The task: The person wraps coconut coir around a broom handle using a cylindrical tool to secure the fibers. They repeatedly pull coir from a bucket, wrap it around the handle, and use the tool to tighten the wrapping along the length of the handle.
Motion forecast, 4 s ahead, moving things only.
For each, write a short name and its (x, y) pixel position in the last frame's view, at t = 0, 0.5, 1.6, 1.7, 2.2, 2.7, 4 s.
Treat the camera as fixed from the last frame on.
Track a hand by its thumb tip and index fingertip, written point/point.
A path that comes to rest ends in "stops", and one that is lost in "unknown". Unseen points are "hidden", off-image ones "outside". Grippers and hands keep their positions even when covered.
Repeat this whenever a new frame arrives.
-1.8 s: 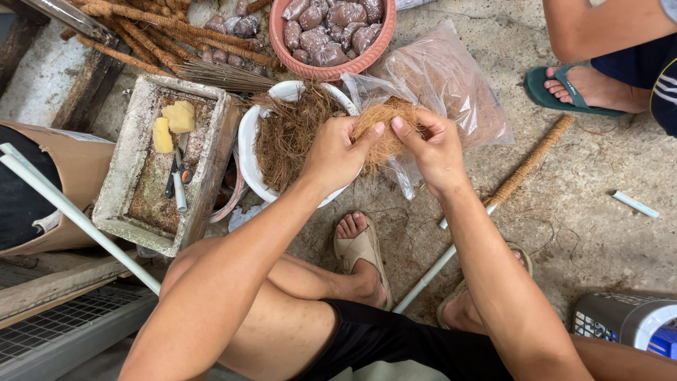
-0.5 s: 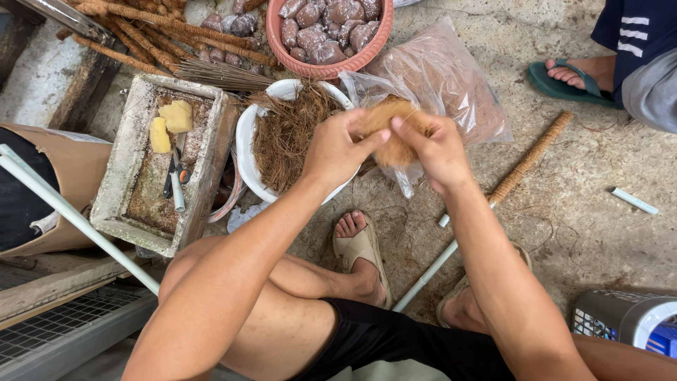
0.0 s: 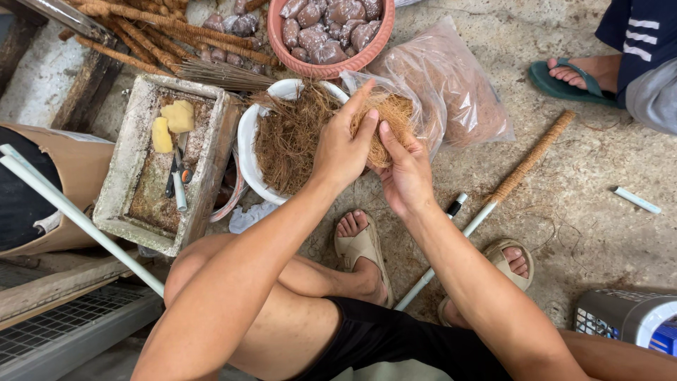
wad of golden coconut coir: (389, 125) (399, 125) (408, 127) (409, 126) (409, 134) (448, 126) (432, 169)
long coir-wrapped pole: (495, 201) (495, 201) (495, 201) (495, 201) (495, 201) (495, 201) (500, 170)
short pipe spool with black thread: (456, 206) (456, 206) (456, 206) (456, 206) (456, 206) (456, 206) (526, 161)
left hand: (382, 109)/(377, 71) (401, 138)/(385, 82) (417, 148)/(394, 104) (411, 136)/(403, 118) (402, 132)/(402, 104) (439, 129)/(446, 132) (425, 166)/(429, 177)
right hand: (388, 129)/(379, 121) (402, 118)/(393, 118) (413, 120)/(403, 116) (409, 125)/(401, 119) (410, 124)/(400, 119) (437, 123)/(437, 120) (510, 163)/(523, 175)

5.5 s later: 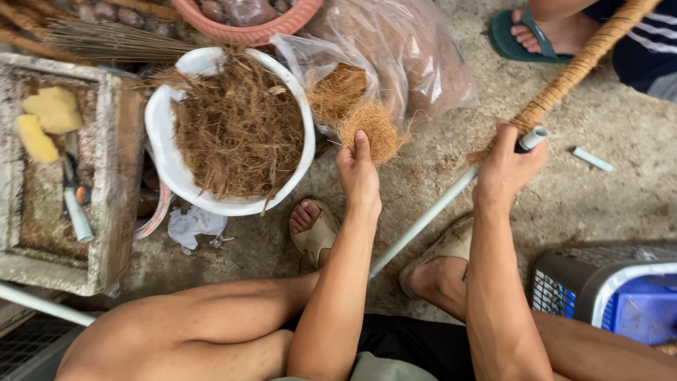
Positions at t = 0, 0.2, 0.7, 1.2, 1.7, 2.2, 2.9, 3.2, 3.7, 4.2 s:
wad of golden coconut coir: (372, 130) (356, 124) (267, 129) (145, 140) (97, 148) (116, 159) (127, 169) (108, 162) (118, 159) (125, 164)
long coir-wrapped pole: (497, 143) (464, 136) hidden hidden hidden hidden hidden outside outside outside
short pipe spool with black thread: (529, 141) (513, 122) (43, 179) hidden outside hidden outside outside outside outside
left hand: (360, 133)/(367, 152) (345, 125)/(356, 143) (254, 136)/(249, 126) (125, 153)/(134, 133) (80, 164)/(110, 128) (97, 169)/(111, 147) (114, 178)/(94, 143) (88, 175)/(94, 138) (100, 178)/(114, 134) (73, 172)/(49, 138)
right hand: (507, 125)/(508, 127) (494, 99)/(496, 108) (284, 90)/(288, 101) (146, 146)/(143, 122) (134, 137)/(126, 124) (89, 126)/(134, 127) (86, 136)/(143, 142) (154, 132)/(145, 121) (145, 159)/(169, 124) (159, 167)/(159, 139)

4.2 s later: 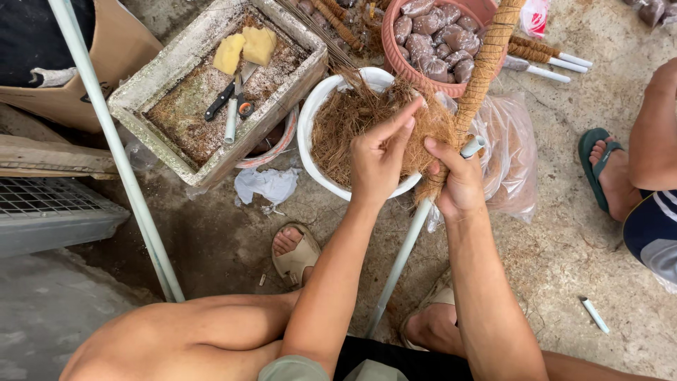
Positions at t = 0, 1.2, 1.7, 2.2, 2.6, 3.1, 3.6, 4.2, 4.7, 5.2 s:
wad of golden coconut coir: (425, 132) (424, 157) (427, 151) (433, 137) (404, 126) (455, 142) (459, 143) (464, 139) (447, 146) (453, 150)
long coir-wrapped pole: (446, 157) (452, 152) (456, 159) (457, 158) (499, 144) (502, 127) (486, 133) (478, 130) (493, 130) (472, 135)
short pipe spool with black thread: (471, 148) (472, 151) (479, 152) (484, 155) (546, 129) (558, 101) (532, 111) (513, 113) (549, 96) (514, 107)
left hand: (414, 120)/(417, 96) (410, 136)/(421, 119) (428, 139)/(417, 108) (426, 136)/(434, 133) (396, 123)/(394, 110) (448, 145)/(454, 123) (451, 120)/(446, 145) (469, 141)/(467, 126) (440, 140)/(453, 128) (440, 158)/(459, 142)
right hand: (432, 145)/(437, 130) (431, 160)/(433, 140) (436, 155)/(441, 134) (440, 151)/(447, 138) (527, 102)/(504, 116) (542, 70)/(517, 111) (514, 76)/(511, 118) (495, 84)/(498, 122) (532, 68)/(524, 114) (494, 80)/(499, 117)

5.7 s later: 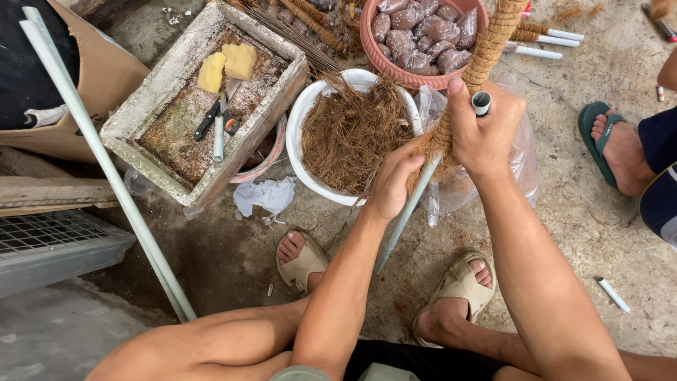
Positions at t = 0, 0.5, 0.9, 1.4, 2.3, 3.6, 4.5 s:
long coir-wrapped pole: (446, 129) (445, 134) (438, 133) (411, 131) (428, 151) (431, 135) (407, 142)
short pipe spool with black thread: (480, 105) (482, 111) (473, 115) (464, 115) (507, 97) (465, 216) (470, 209)
left hand: (417, 157)/(438, 134) (424, 143)/(443, 144) (442, 148)/(447, 142) (423, 144)/(417, 130) (444, 163)/(438, 164) (446, 134)/(436, 143) (421, 145)/(417, 156)
right hand: (453, 81)/(464, 115) (456, 83)/(472, 117) (448, 89)/(452, 114) (424, 118)/(457, 119) (483, 104)/(490, 117) (470, 227)/(463, 214) (471, 221)/(455, 198)

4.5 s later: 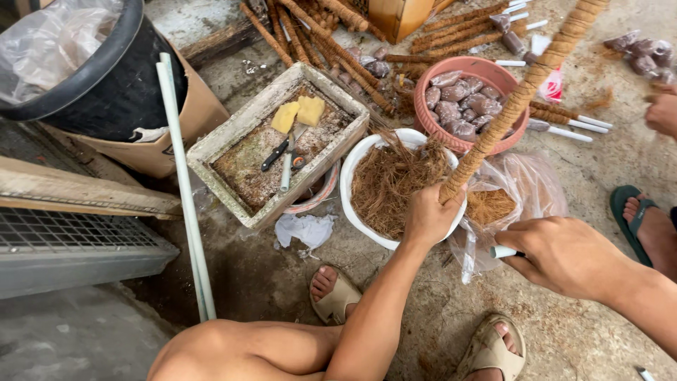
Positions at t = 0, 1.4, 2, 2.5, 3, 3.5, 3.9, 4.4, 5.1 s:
wad of golden coconut coir: hidden (454, 206) (476, 197) hidden hidden hidden hidden hidden hidden
long coir-wrapped pole: (451, 188) (475, 195) (483, 195) (471, 198) (469, 194) (468, 199) (483, 208) (509, 245) (560, 310)
short pipe spool with black thread: (508, 252) (540, 175) (537, 182) (557, 197) (553, 200) (559, 198) (589, 212) (508, 278) outside
left hand: (463, 192)/(457, 202) (445, 184)/(480, 194) (467, 212)/(472, 217) (483, 214)/(471, 201) (483, 202)/(468, 201) (483, 208)/(476, 201) (497, 218)/(486, 201) (540, 270)/(531, 238) (564, 334)/(558, 307)
right hand: (509, 263)/(494, 240) (500, 181)/(521, 198) (501, 189)/(526, 205) (525, 206)/(552, 215) (524, 207)/(559, 219) (531, 205)/(560, 218) (562, 219)/(593, 228) (542, 266)/(535, 257) (653, 257)/(665, 256)

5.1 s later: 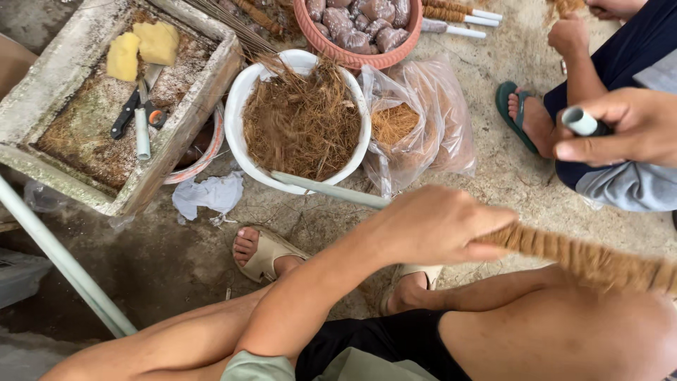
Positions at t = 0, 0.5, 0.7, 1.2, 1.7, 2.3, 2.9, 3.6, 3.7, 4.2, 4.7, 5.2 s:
wad of golden coconut coir: hidden hidden hidden hidden hidden hidden hidden hidden hidden hidden (389, 138) (396, 120)
long coir-wrapped pole: (497, 235) (578, 64) (431, 84) (368, 113) (358, 115) (344, 115) (340, 113) (337, 112) (346, 112) (385, 123) (397, 129) (407, 117)
short pipe spool with black thread: (586, 124) (578, 59) (573, 22) (440, 110) (429, 105) (415, 104) (405, 131) (423, 120) (413, 153) (411, 149) (433, 95) (440, 97)
left hand: (504, 259)/(495, 232) (644, 82)/(626, 72) (461, 97)/(444, 113) (384, 114)/(377, 126) (374, 109)/(366, 108) (358, 106)/(359, 119) (351, 105)/(353, 119) (354, 103)/(357, 120) (360, 107)/(362, 117) (399, 129)/(393, 132) (410, 148)/(396, 132) (389, 130)/(393, 119)
right hand: (562, 154)/(571, 151) (627, 17)/(619, 19) (528, 42)/(541, 68) (418, 124)/(436, 138) (409, 119)/(431, 132) (396, 117)/(411, 129) (384, 143)/(406, 152) (398, 134)/(424, 149) (396, 164)/(405, 170) (408, 166)/(403, 150) (406, 112)/(414, 116) (411, 111)/(425, 119)

